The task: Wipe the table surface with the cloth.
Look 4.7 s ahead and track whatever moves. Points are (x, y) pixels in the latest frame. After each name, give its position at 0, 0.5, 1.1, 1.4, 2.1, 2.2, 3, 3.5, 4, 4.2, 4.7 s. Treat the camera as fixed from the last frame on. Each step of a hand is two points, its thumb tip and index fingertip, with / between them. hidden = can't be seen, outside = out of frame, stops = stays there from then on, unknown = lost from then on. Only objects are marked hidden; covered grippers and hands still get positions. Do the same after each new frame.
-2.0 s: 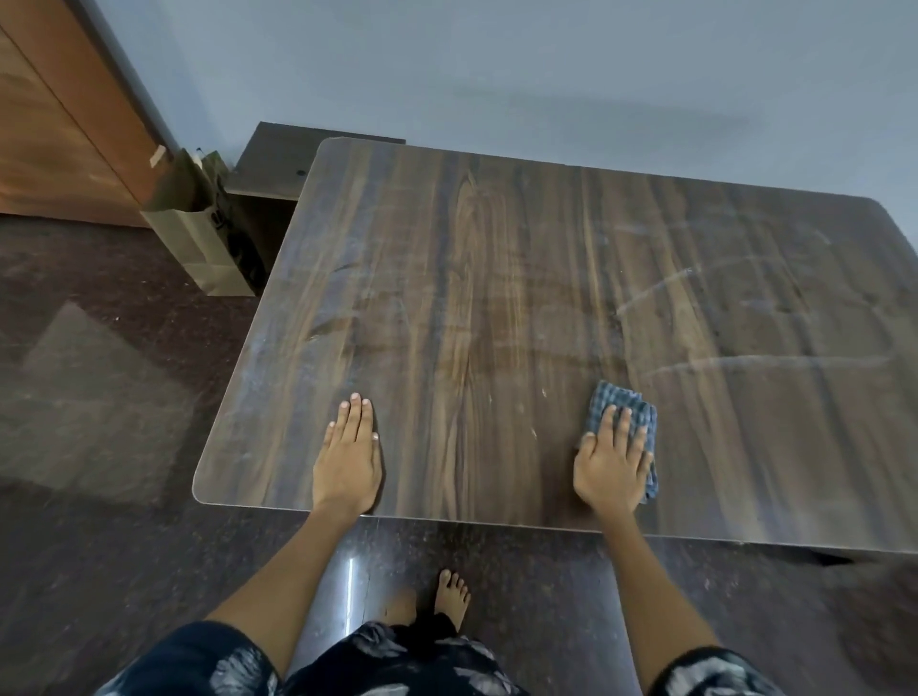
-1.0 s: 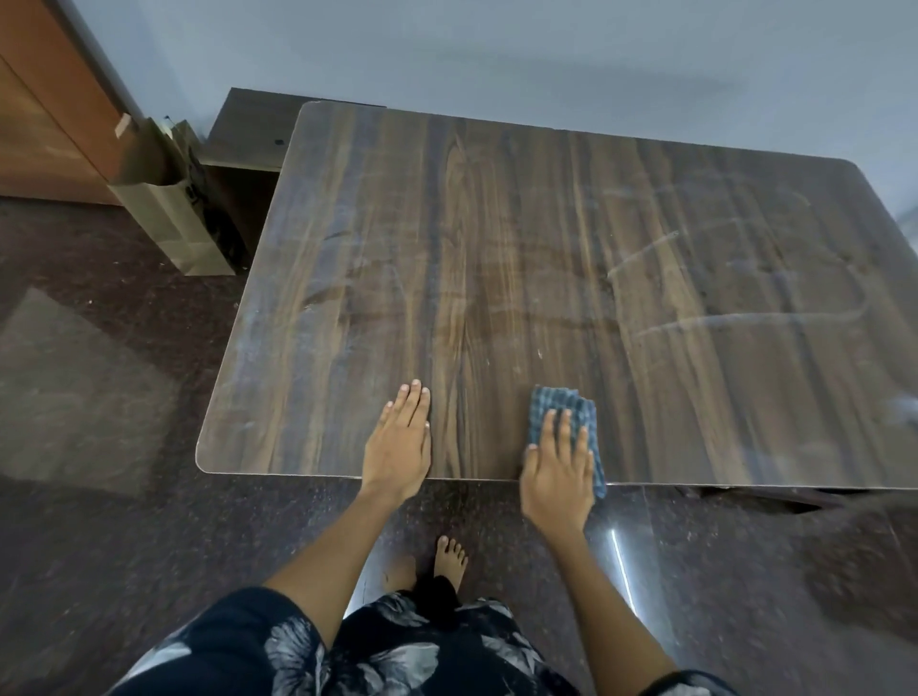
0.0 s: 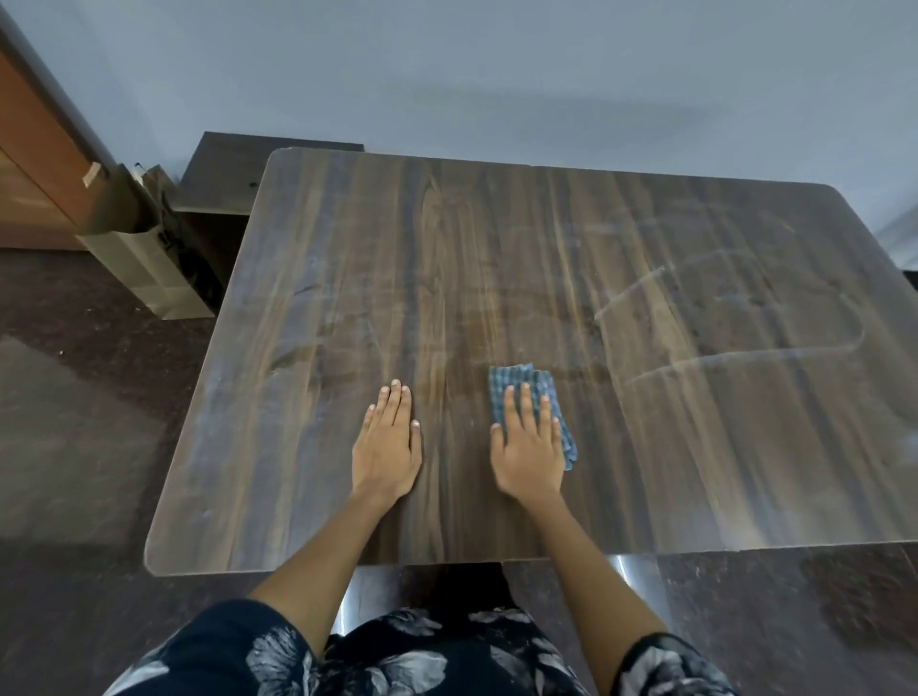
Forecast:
blue checkered cloth: (529, 413) (557, 324) (623, 235) (579, 222) (614, 190) (580, 184) (610, 190) (542, 224) (563, 250) (516, 272) (620, 295)
left hand: (411, 417)/(400, 383) (455, 342)/(439, 316) (494, 260)/(472, 246) (488, 240)/(475, 219) (472, 222)/(451, 210) (472, 221)/(451, 209) (474, 237)/(455, 225) (479, 262)/(459, 251) (485, 274)/(464, 260) (482, 281)/(467, 268) (499, 304)/(480, 286)
right hand: (498, 423)/(513, 388) (523, 326)/(541, 299) (603, 233)/(610, 216) (557, 216)/(571, 201) (591, 183)/(607, 171) (557, 178)/(573, 162) (587, 186)/(599, 174) (526, 226)/(528, 205) (542, 250)/(548, 232) (501, 286)/(494, 273) (592, 288)/(611, 273)

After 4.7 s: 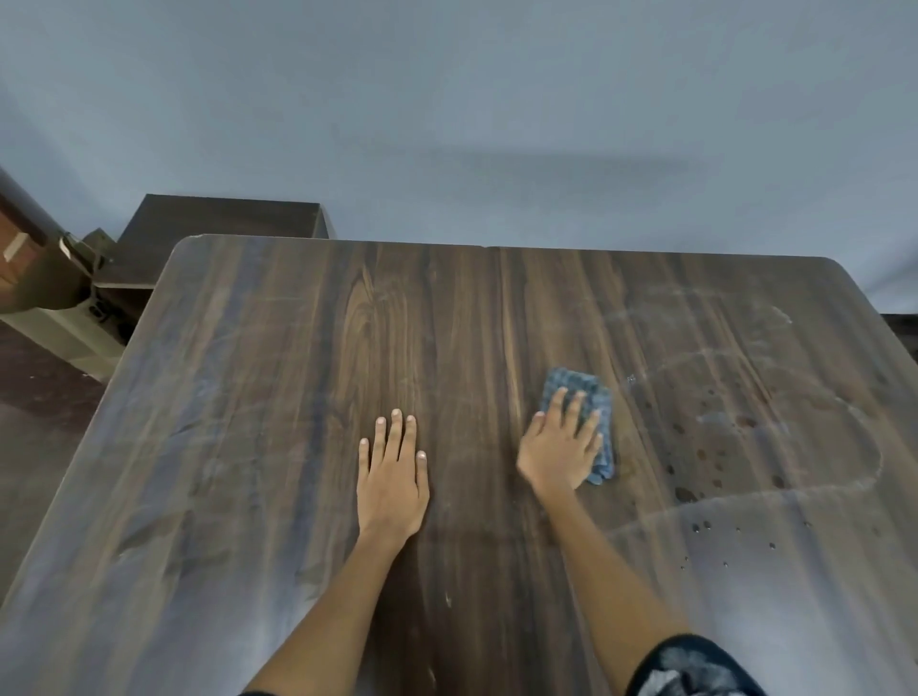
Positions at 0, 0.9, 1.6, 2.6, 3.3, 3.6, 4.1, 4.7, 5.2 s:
blue checkered cloth: (577, 423) (513, 467) (631, 507) (491, 620) (611, 623) outside outside outside (687, 612)
left hand: (418, 451)/(404, 415) (406, 480)/(393, 442) (406, 541)/(385, 498) (421, 648)/(392, 595) (416, 679)/(391, 622) outside/(351, 692) outside/(473, 660) outside/(447, 643) (507, 641)/(476, 574)
right hand: (542, 414)/(566, 391) (478, 472)/(491, 434) (589, 500)/(612, 465) (462, 660)/(456, 599) (569, 625)/(593, 570) outside outside/(684, 672) outside/(515, 691) (642, 601)/(669, 560)

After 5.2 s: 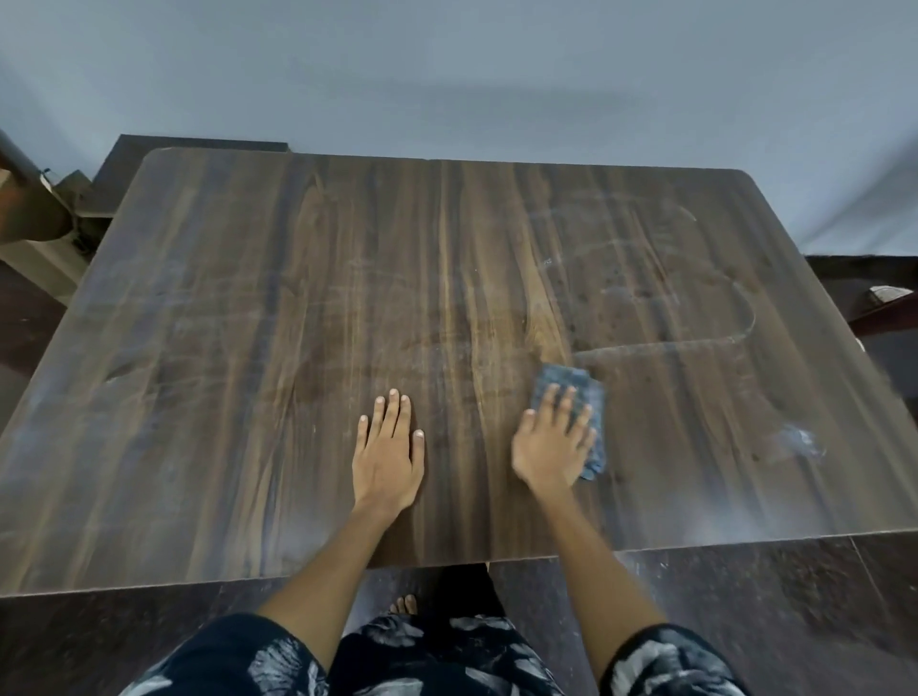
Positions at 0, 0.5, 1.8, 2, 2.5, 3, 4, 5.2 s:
blue checkered cloth: (568, 419) (537, 317) (494, 181) (466, 188) (573, 204) (499, 219) (609, 269) (547, 311)
left hand: (417, 429)/(400, 396) (421, 346)/(398, 322) (438, 210)/(423, 191) (439, 216)/(424, 197) (440, 233)/(427, 213) (434, 258)/(420, 241) (432, 307)/(417, 282) (441, 340)/(424, 313)
right hand: (533, 411)/(559, 386) (519, 329)/(515, 317) (476, 181)/(480, 162) (452, 194)/(449, 177) (551, 200)/(565, 184) (485, 225)/(483, 204) (591, 264)/(597, 252) (523, 311)/(531, 286)

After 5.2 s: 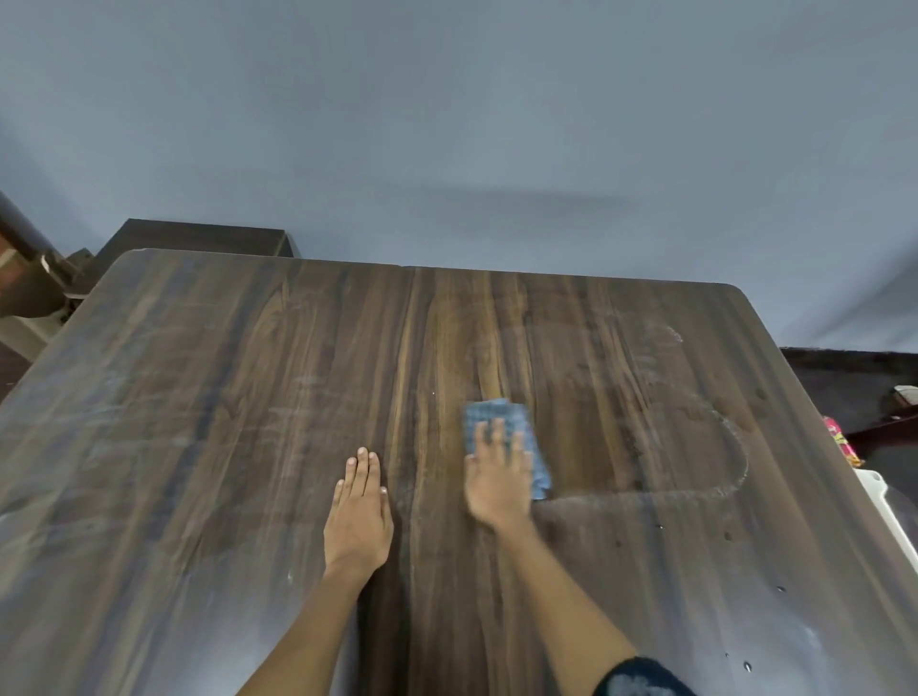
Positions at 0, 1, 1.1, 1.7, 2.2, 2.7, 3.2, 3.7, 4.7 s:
blue checkered cloth: (505, 449) (428, 434) (454, 427) (497, 403) (605, 473) (429, 562) (667, 556) (518, 630) outside
left hand: (379, 483)/(364, 448) (391, 453)/(369, 420) (389, 449)/(372, 420) (400, 441)/(383, 411) (409, 498)/(390, 465) (391, 585)/(367, 539) (378, 623)/(364, 574) (361, 673)/(348, 618) outside/(376, 647)
right hand: (476, 449)/(489, 418) (408, 450)/(403, 422) (440, 443)/(434, 420) (474, 408)/(481, 377) (584, 472)/(588, 445) (402, 594)/(399, 538) (632, 548)/(648, 516) (493, 640)/(496, 582) outside/(633, 665)

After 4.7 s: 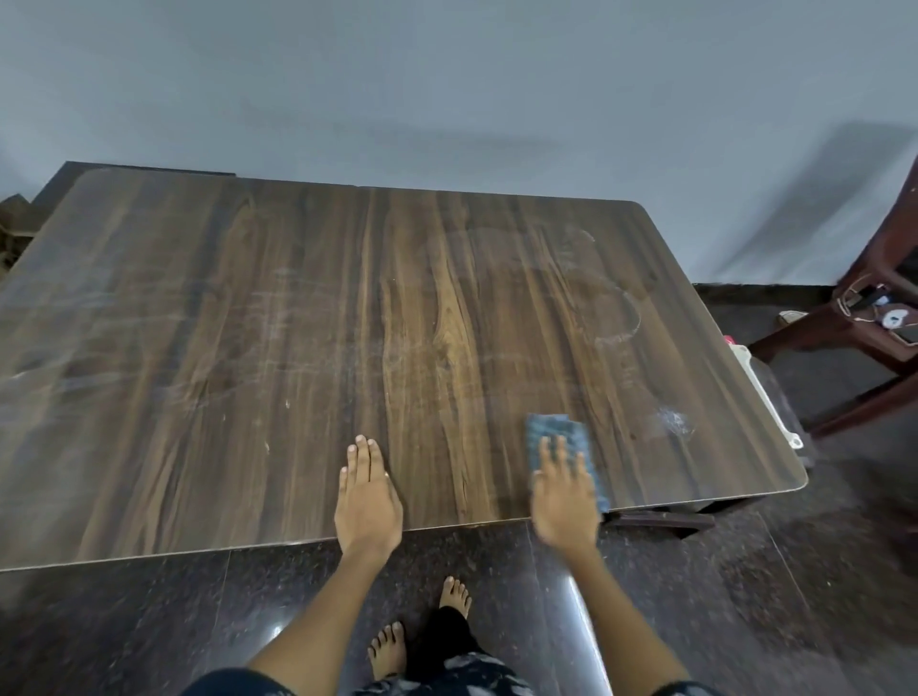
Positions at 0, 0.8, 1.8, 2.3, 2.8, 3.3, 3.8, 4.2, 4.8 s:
blue checkered cloth: (564, 464) (553, 401) (600, 237) (460, 227) (600, 210) (462, 221) (589, 240) (523, 252) (505, 278)
left hand: (378, 470)/(363, 436) (422, 388)/(402, 368) (477, 260)/(455, 248) (462, 259)/(441, 236) (460, 250)/(436, 245) (460, 257)/(444, 244) (466, 261)/(449, 247) (475, 272)/(454, 259) (476, 292)/(457, 273)
right hand: (543, 465)/(552, 436) (531, 418)/(528, 402) (585, 234)/(589, 221) (449, 234)/(442, 221) (584, 208)/(591, 199) (456, 228)/(448, 214) (569, 236)/(580, 224) (512, 258)/(508, 242) (492, 287)/(485, 273)

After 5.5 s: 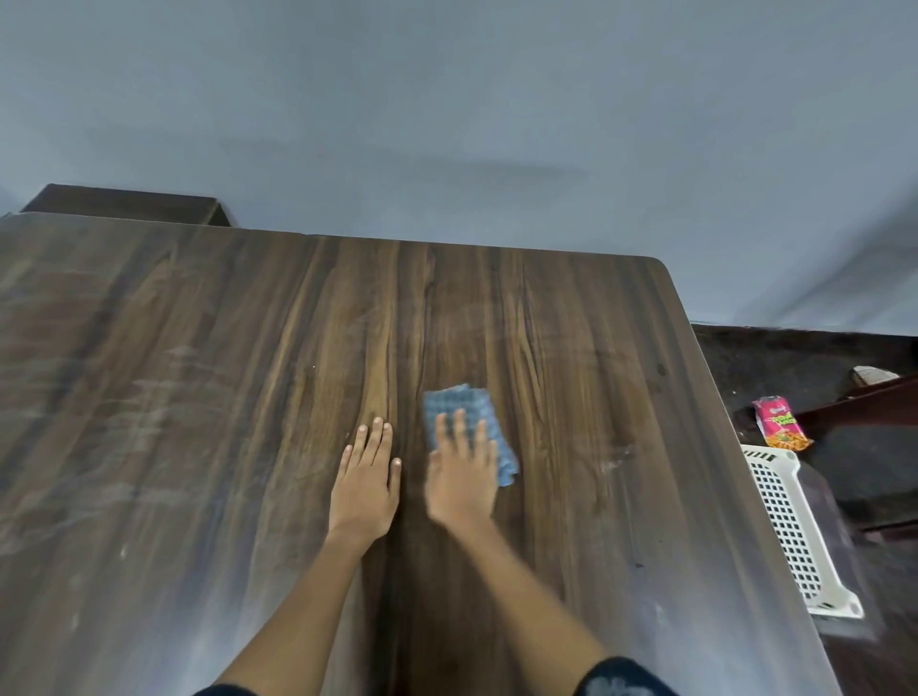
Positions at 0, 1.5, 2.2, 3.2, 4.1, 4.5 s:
blue checkered cloth: (468, 435) (586, 559) (633, 647) outside (607, 421) (548, 325)
left hand: (397, 455)/(381, 420) (371, 609)/(357, 559) (329, 643)/(328, 586) (383, 659)/(385, 602) (486, 418)/(463, 389) (473, 352)/(447, 331)
right hand: (436, 448)/(444, 413) (547, 558)/(568, 515) (594, 647)/(617, 598) outside/(628, 668) (574, 423)/(587, 393) (535, 339)/(527, 322)

